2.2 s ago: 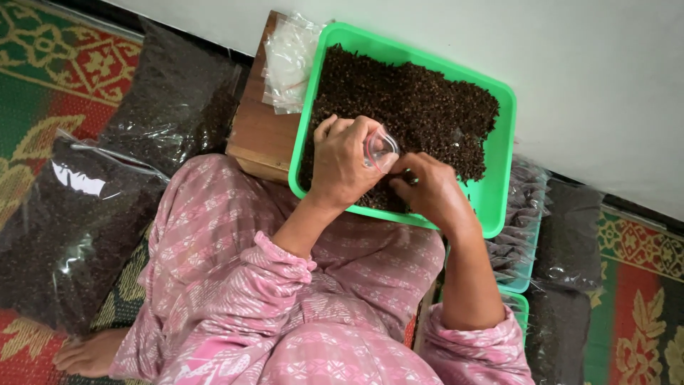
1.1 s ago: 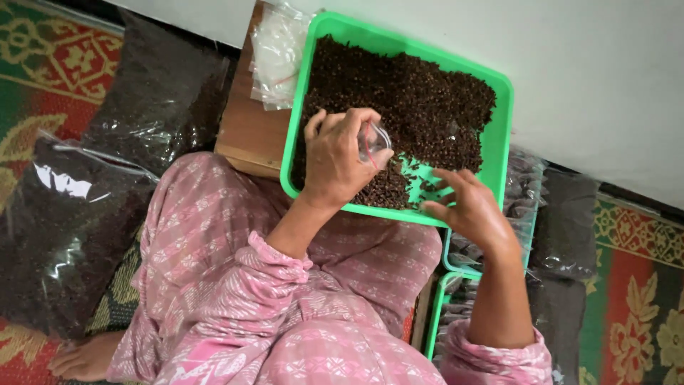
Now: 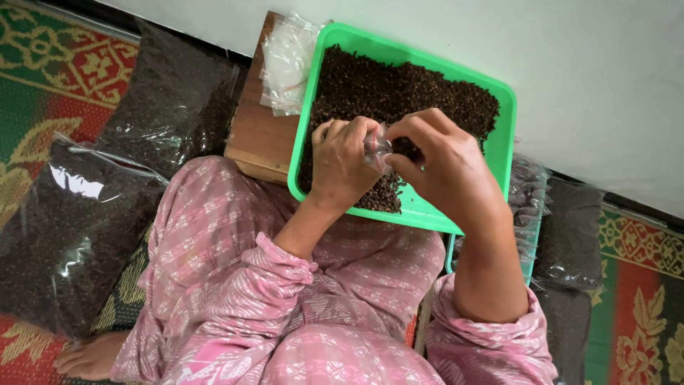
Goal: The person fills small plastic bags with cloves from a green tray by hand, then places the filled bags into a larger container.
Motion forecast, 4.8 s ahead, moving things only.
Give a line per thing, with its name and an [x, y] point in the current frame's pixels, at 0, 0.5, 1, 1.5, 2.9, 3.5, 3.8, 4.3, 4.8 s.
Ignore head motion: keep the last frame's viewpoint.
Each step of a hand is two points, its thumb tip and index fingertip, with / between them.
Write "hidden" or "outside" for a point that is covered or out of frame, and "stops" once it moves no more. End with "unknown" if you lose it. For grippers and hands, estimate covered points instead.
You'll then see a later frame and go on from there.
small clear zip bag of cloves: [377, 149] [378, 151] [376, 149] [377, 150] [377, 149] [378, 149] [372, 150] [394, 137] [439, 142]
left hand: [388, 143]/[373, 136] [378, 141]/[372, 143] [380, 149]/[370, 141] [391, 153]/[378, 131] [394, 158]/[377, 129] [392, 152]/[376, 131] [386, 150]/[372, 133] [408, 162]/[384, 126] [439, 171]/[436, 122]
right hand: [390, 161]/[387, 136] [399, 160]/[385, 118] [407, 197]/[412, 161] [379, 185]/[383, 165] [384, 190]/[389, 138] [410, 158]/[408, 134] [381, 162]/[376, 131] [409, 147]/[411, 145] [463, 131]/[467, 125]

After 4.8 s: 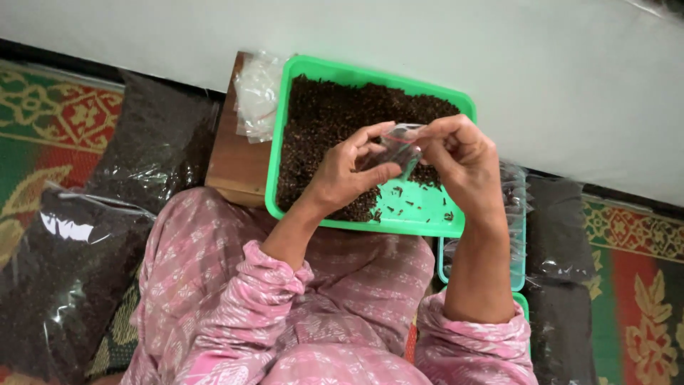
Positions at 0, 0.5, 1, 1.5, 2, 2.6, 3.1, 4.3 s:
small clear zip bag of cloves: [398, 150] [402, 155] [387, 158] [529, 174] [482, 187] [476, 160] hidden hidden
left hand: [402, 176]/[394, 133] [418, 174]/[415, 143] [403, 177]/[383, 140] [387, 196]/[385, 169] [389, 192]/[380, 171] [389, 191]/[385, 176] [390, 192]/[390, 174] [344, 182]/[357, 177]
right hand: [417, 137]/[418, 131] [427, 150]/[434, 128] [409, 162]/[411, 145] [554, 175]/[547, 172] [495, 185]/[487, 187] [477, 178]/[469, 180] [478, 186]/[482, 176] [426, 209]/[417, 205]

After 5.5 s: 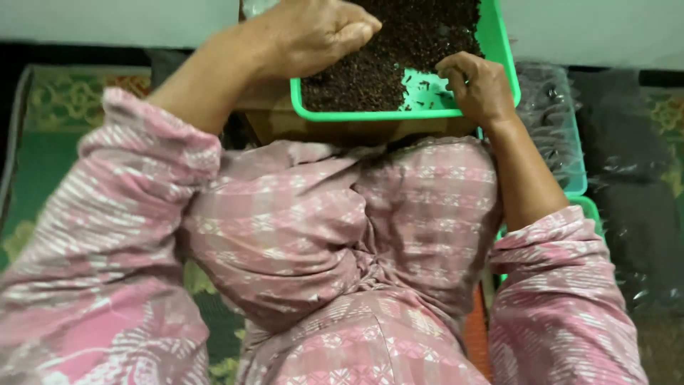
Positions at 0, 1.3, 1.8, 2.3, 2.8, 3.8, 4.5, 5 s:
small clear zip bag: hidden hidden hidden hidden hidden outside [352, 14] [367, 45]
left hand: [371, 31]/[378, 30] [223, 19]/outside [255, 30]/outside [252, 24]/outside [260, 19]/[243, 4] outside [358, 31]/outside [366, 43]/[358, 47]
right hand: [453, 72]/[439, 72] [395, 46]/[388, 32] [298, 78]/[294, 59] [358, 55]/[357, 40] [382, 54]/[377, 37] [386, 44]/[380, 28] [384, 39]/[383, 37] [370, 38]/[375, 42]

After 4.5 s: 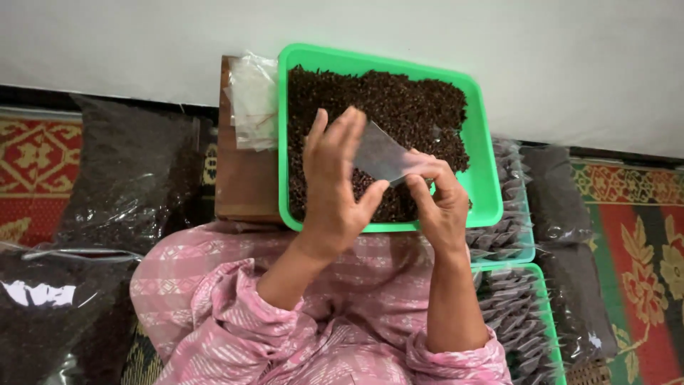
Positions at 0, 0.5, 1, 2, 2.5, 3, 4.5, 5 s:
small clear zip bag: [381, 155] [392, 183] [380, 183] [376, 190] [387, 185] [394, 206] [400, 223] [439, 273]
left hand: [387, 175]/[361, 114] [390, 180]/[378, 179] [387, 181]/[371, 187] [381, 189]/[363, 190] [400, 190]/[376, 199] [390, 195]/[382, 189] [398, 212]/[386, 205] [460, 265]/[445, 241]
right hand: [408, 176]/[407, 173] [399, 182]/[400, 179] [401, 181]/[389, 158] [387, 195]/[386, 183] [411, 178]/[414, 182] [405, 189]/[405, 190] [418, 229]/[424, 218] [449, 274]/[459, 270]

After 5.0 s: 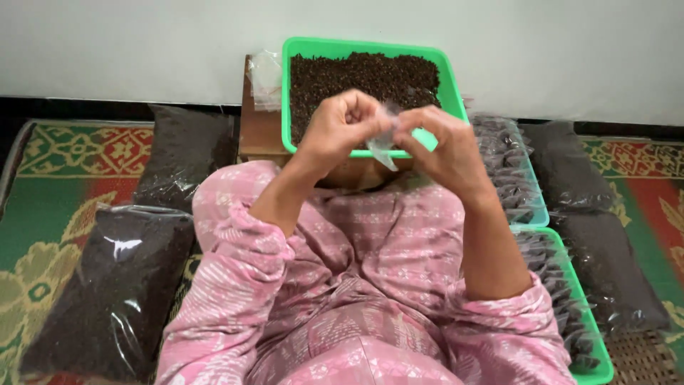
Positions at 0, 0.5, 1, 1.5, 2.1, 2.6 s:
small clear zip bag: [383, 137] [407, 119] [370, 102] [364, 61] [361, 84] [358, 91]
left hand: [393, 122]/[385, 113] [391, 118]/[383, 127] [345, 100]/[342, 101] [385, 100]/[345, 14] [381, 96]/[364, 77] [374, 108]/[360, 82]
right hand: [391, 137]/[396, 132] [424, 118]/[437, 124] [409, 85]/[403, 93] [376, 61]/[377, 70] [381, 79]/[376, 56] [380, 69]/[372, 63]

